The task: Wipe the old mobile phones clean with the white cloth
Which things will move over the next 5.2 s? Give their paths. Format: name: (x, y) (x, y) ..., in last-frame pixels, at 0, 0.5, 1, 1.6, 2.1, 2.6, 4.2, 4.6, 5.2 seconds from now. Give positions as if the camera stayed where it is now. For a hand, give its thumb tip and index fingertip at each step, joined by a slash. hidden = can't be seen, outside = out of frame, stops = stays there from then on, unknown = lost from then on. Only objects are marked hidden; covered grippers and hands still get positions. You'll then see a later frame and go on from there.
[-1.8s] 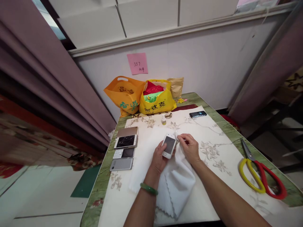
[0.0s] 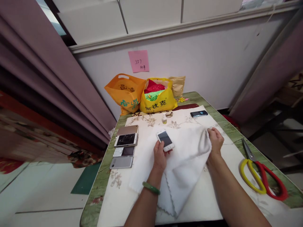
small white smartphone: (165, 141) (169, 138) (170, 139) (175, 148) (165, 143) (171, 144) (175, 151) (172, 144) (175, 151)
left hand: (165, 141)/(165, 142) (170, 144)/(170, 143) (169, 142)/(170, 141) (176, 146)/(177, 150) (163, 141)/(166, 146) (174, 146)/(173, 154) (175, 147)/(175, 149) (172, 144)/(172, 142) (176, 147)/(175, 149)

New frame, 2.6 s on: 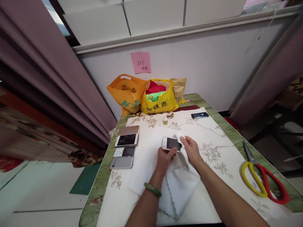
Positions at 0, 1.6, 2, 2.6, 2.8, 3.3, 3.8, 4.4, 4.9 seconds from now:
small white smartphone: (172, 144) (176, 152) (172, 145) (176, 152) (172, 148) (166, 141) (174, 148) (176, 146) (171, 145)
left hand: (175, 147)/(174, 155) (175, 147)/(175, 150) (173, 145)/(173, 143) (177, 148)/(175, 150) (172, 145)/(171, 149) (168, 143)/(168, 144) (173, 144)/(174, 152) (178, 149)/(176, 154) (166, 142)/(170, 147)

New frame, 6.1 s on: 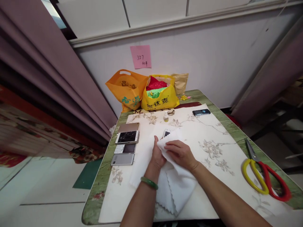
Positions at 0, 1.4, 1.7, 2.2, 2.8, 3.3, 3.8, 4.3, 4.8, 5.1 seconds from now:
small white smartphone: (166, 137) (164, 139) (165, 141) (172, 139) (164, 153) (163, 151) (164, 150) (169, 145) stops
white cloth: (172, 175) (170, 176) (171, 176) (179, 165) (170, 171) (168, 170) (170, 171) stops
left hand: (157, 136)/(171, 138) (162, 139)/(166, 139) (162, 137)/(167, 138) (177, 143)/(172, 133) (166, 159)/(160, 141) (168, 157)/(159, 141) stops
right hand: (170, 151)/(165, 147) (168, 153)/(161, 151) (172, 157)/(167, 157) (209, 142)/(210, 140) (168, 151)/(163, 149) (169, 147)/(164, 144) (170, 147)/(165, 145) (189, 136)/(187, 132) (175, 142)/(172, 140) (175, 141)/(171, 138)

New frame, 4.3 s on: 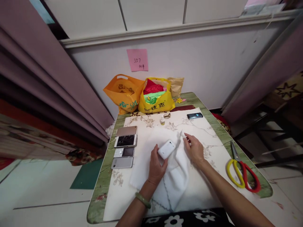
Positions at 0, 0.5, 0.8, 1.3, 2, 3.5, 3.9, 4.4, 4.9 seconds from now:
left hand: (165, 158)/(156, 146) (164, 159)/(156, 146) (164, 159)/(156, 146) (165, 158)/(155, 146) (161, 156)/(162, 154) (166, 158)/(160, 148) (166, 155)/(162, 152) (165, 158)/(160, 149) (163, 159)/(165, 159)
right hand: (184, 141)/(182, 136) (171, 146)/(168, 144) (171, 145)/(167, 142) (173, 147)/(169, 144) (183, 142)/(181, 140) (178, 142)/(175, 140) (172, 153)/(167, 149) (188, 139)/(186, 136) (167, 154)/(162, 150)

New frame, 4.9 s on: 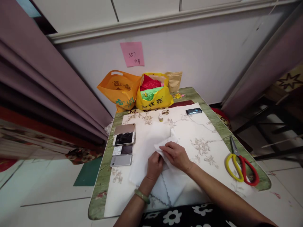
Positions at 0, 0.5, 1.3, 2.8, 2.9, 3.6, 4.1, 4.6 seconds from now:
small white smartphone: (167, 146) (168, 147) (164, 141) (161, 151) (161, 150) (166, 145) (161, 151) (161, 151)
left hand: (161, 156)/(164, 155) (164, 155)/(166, 151) (164, 149)/(163, 151) (157, 143)/(163, 140) (158, 144)/(164, 141) (169, 154)/(160, 139) (165, 156)/(152, 142) (165, 156)/(152, 142)
right hand: (165, 151)/(160, 147) (178, 139)/(174, 138) (177, 139)/(174, 136) (165, 151)/(160, 141) (167, 148)/(163, 138) (181, 142)/(178, 136) (167, 152)/(162, 142) (167, 152)/(162, 142)

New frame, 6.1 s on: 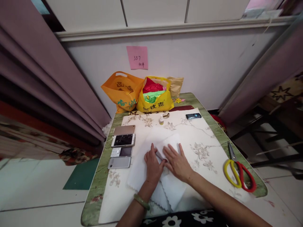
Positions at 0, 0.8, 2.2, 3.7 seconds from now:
small white smartphone: (160, 156) (164, 151) (162, 152) (164, 141)
left hand: (164, 158)/(153, 144) (165, 158)/(153, 145) (160, 156)/(162, 152) (167, 151)/(165, 150)
right hand: (167, 160)/(164, 148) (173, 157)/(169, 147) (169, 154)/(164, 144) (171, 147)/(169, 148)

